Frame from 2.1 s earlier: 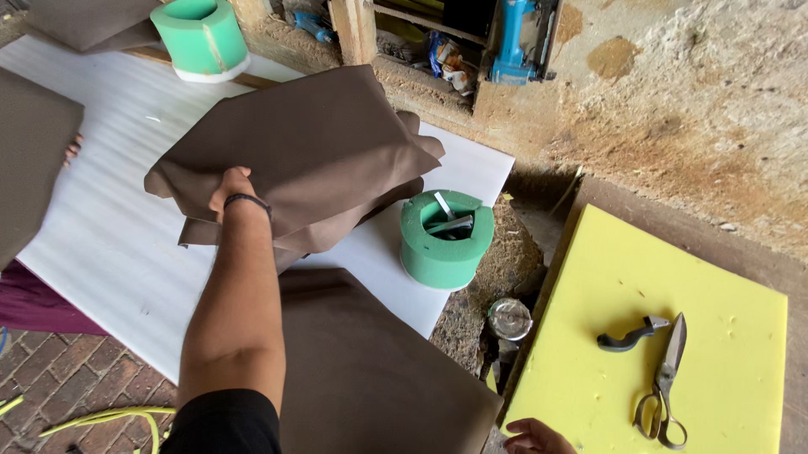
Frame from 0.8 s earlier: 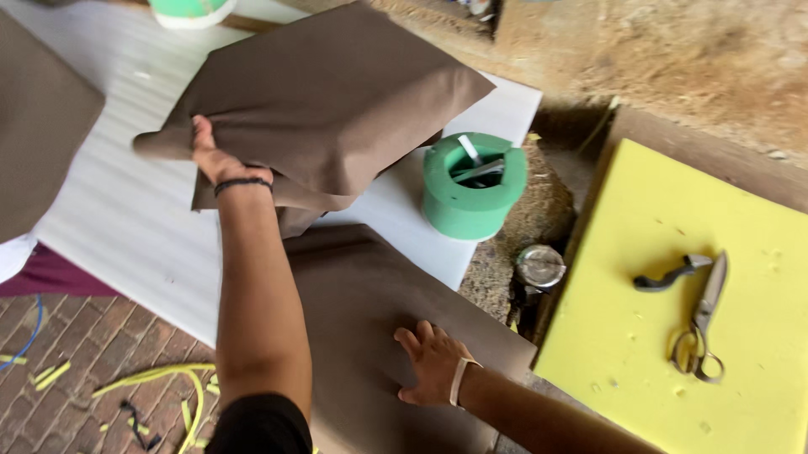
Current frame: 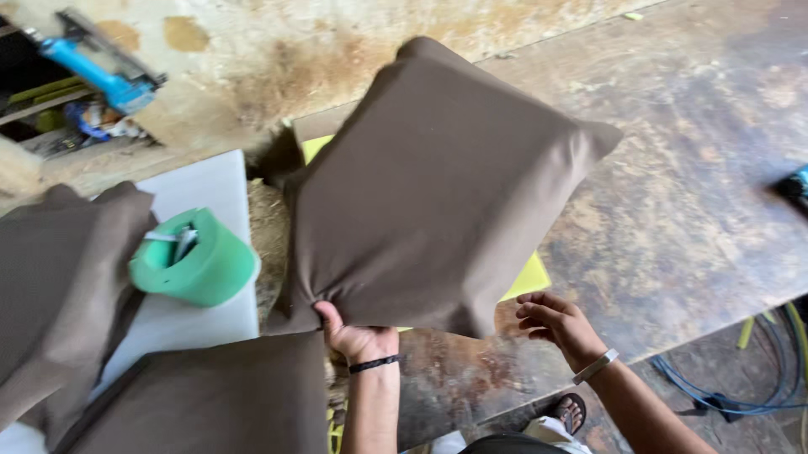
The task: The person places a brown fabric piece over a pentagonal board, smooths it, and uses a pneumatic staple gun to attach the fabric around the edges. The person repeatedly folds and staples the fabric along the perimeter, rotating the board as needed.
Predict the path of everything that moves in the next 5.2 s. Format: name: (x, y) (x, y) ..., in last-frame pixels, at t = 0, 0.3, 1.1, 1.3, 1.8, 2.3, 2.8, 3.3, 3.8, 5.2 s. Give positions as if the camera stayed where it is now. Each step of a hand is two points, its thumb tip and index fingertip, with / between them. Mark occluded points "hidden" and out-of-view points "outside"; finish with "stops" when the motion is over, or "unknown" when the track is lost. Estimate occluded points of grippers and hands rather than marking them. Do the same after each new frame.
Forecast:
brown fabric piece: (429, 195) (586, 206) (629, 189) (629, 179) (619, 199) (641, 181) (610, 199) (594, 207) (589, 208) (594, 185)
left hand: (312, 306)/(337, 271) (489, 260)/(492, 249) (638, 251)/(631, 252) (627, 251)/(620, 250) (674, 290)/(648, 296) (669, 269)/(650, 272) (621, 289)/(608, 293) (539, 272)/(528, 275) (519, 223)/(498, 228) (599, 194)/(581, 175)
right hand: (531, 306)/(521, 303) (680, 343)/(661, 337) (695, 215)/(682, 226) (693, 204)/(691, 199) (687, 204)/(684, 201) (708, 201)/(700, 204) (690, 219)/(685, 222) (677, 206)/(675, 210) (666, 179)/(661, 180) (617, 191)/(608, 171)

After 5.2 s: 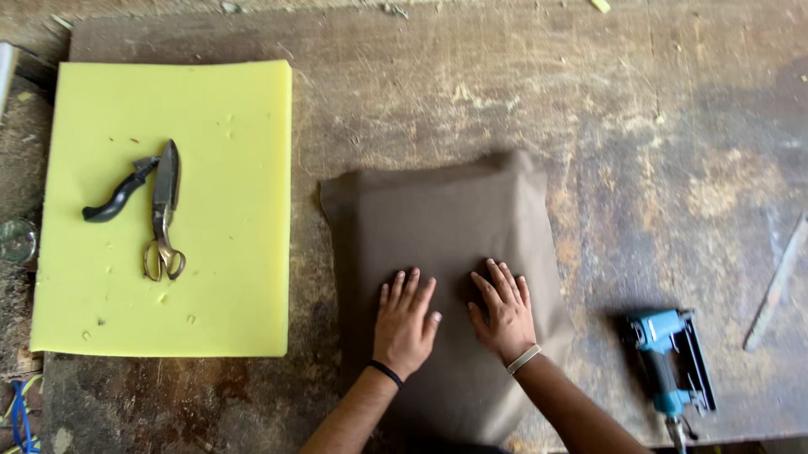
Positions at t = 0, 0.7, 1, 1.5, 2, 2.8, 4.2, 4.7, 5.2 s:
brown fabric piece: (442, 290) (454, 310) (466, 317) (469, 331) (470, 339) (468, 320) (442, 291) (450, 295) (452, 285)
left hand: (434, 310)/(425, 275) (479, 431)/(480, 382) (471, 450)/(480, 423) outside outside (401, 416)/(396, 406) (424, 276)/(418, 238) (351, 187)/(335, 185) (332, 168)/(330, 169)
right hand: (474, 304)/(478, 273) (497, 424)/(491, 406) outside/(495, 446) outside/(485, 453) outside (534, 418)/(528, 412) (468, 282)/(480, 242) (527, 166)/(550, 156) (526, 160)/(533, 156)

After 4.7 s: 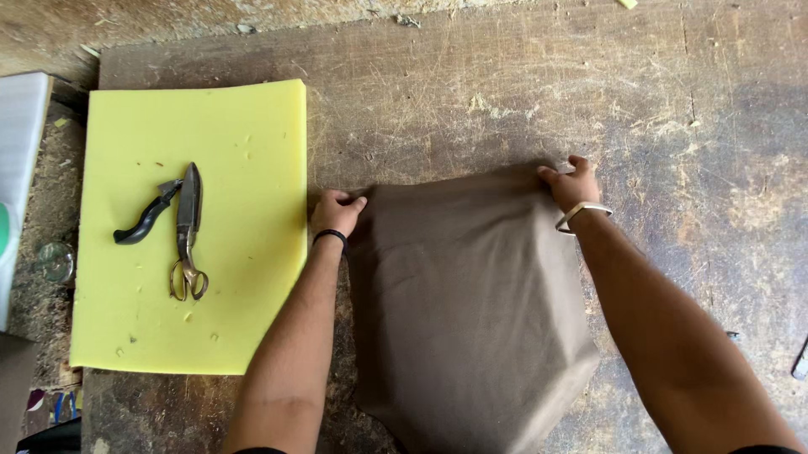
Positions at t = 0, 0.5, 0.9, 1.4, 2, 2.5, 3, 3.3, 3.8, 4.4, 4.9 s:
brown fabric piece: (465, 309) (466, 298) (460, 301) (460, 311) (461, 321) (468, 343) (458, 381) (437, 420) (481, 436) (505, 433) (489, 426)
pentagonal board: hidden hidden hidden hidden hidden hidden (494, 261) (466, 326) (487, 322) (496, 307) (490, 303)
blue pneumatic staple gun: (704, 370) (704, 370) (704, 370) (704, 370) (704, 370) (704, 370) (704, 370) (704, 370) (695, 354) (768, 327) (768, 327)
left hand: (362, 202)/(347, 199) (342, 184)/(340, 185) (459, 286)/(451, 247) (433, 252)/(418, 213) (422, 364)/(377, 339) (379, 321)/(393, 320) (442, 297)/(473, 293) outside (587, 376)/(584, 351) (633, 359)/(647, 317) (635, 336)/(600, 282)
right hand: (542, 175)/(567, 163) (540, 168)/(548, 163) (458, 293)/(457, 251) (480, 246)/(508, 203) (514, 343)/(562, 309) (547, 334)/(570, 325) (578, 334)/(603, 339) (496, 437)/(491, 429) (673, 383)/(702, 360) (668, 335)/(681, 311) (652, 343)/(657, 358)

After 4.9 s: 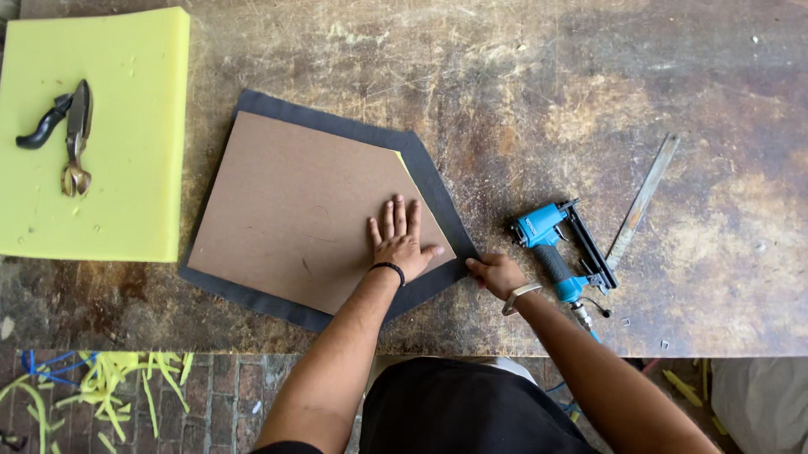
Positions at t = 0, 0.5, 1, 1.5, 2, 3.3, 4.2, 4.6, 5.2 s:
blue pneumatic staple gun: (562, 248) (562, 248) (562, 248) (558, 228) (480, 267) (540, 306) (551, 274) stops
left hand: (440, 247)/(413, 197) (437, 257)/(417, 196) (444, 238)/(422, 194) (435, 238)/(424, 196) (428, 237)/(425, 196) (414, 262)/(406, 229) (412, 268)/(381, 214) stops
right hand: (470, 260)/(477, 276) (431, 251)/(431, 256) (453, 234)/(449, 235) (540, 258)/(570, 235) (481, 287)/(488, 276) (508, 329)/(515, 326) (481, 281)/(479, 261) (440, 251)/(445, 248) (483, 232)/(484, 232)

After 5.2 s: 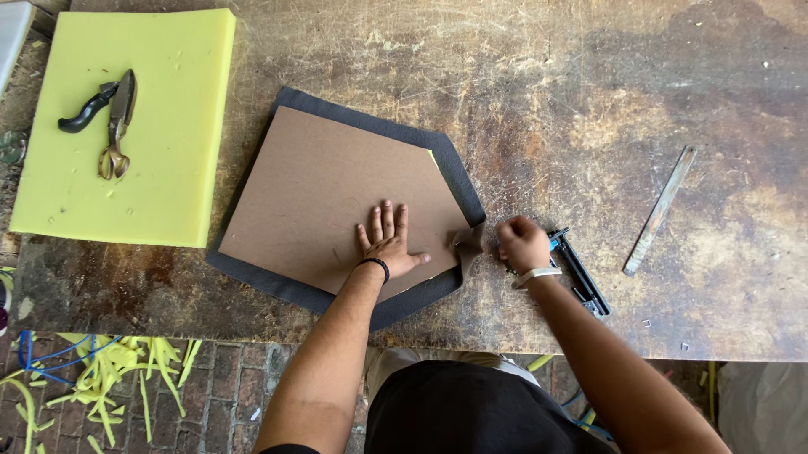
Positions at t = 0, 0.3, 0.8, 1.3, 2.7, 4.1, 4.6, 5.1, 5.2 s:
large metal scissors: (117, 126) (117, 126) (117, 126) (117, 126) (455, 263) (420, 235) (200, 185) (151, 177) (151, 177)
left hand: (428, 257)/(402, 203) (428, 258)/(402, 202) (334, 238)/(328, 212) (247, 216)/(243, 217) (422, 266)/(418, 220) (415, 251)/(414, 232) (197, 194)/(187, 190) (260, 146)/(254, 138) (272, 144)/(265, 136)
right hand: (498, 225)/(498, 226) (482, 239)/(481, 231) (424, 252)/(423, 239) (289, 242)/(294, 231) (425, 293)/(431, 308) (405, 278)/(416, 288) (307, 247)/(317, 240) (281, 189)/(292, 177) (273, 172)/(287, 155)

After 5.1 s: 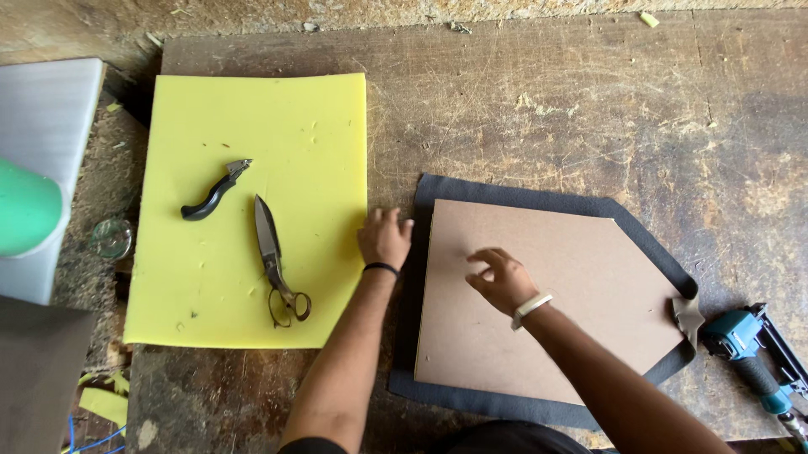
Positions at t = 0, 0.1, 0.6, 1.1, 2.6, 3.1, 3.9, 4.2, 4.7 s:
brown fabric piece: (524, 409) (514, 403) (502, 394) (501, 393) (570, 211) (582, 205) (557, 312) (552, 332) (565, 428)
blue pneumatic staple gun: (755, 356) (755, 356) (755, 356) (755, 356) (763, 346) (786, 341) (488, 227) (497, 236) (599, 298)
left hand: (407, 222)/(393, 212) (419, 219)/(405, 208) (417, 215)/(403, 207) (417, 226)/(401, 220) (456, 237)/(444, 215) (471, 231)/(463, 206) (473, 235)/(463, 209) (478, 241)/(456, 205) (443, 357)/(434, 345)
right hand: (467, 278)/(468, 261) (453, 260)/(457, 237) (418, 217)/(437, 207) (409, 210)/(431, 214) (724, 336)/(744, 328) (764, 361)/outside (475, 239)/(485, 244) (486, 248)/(502, 252) (584, 329)/(596, 293)

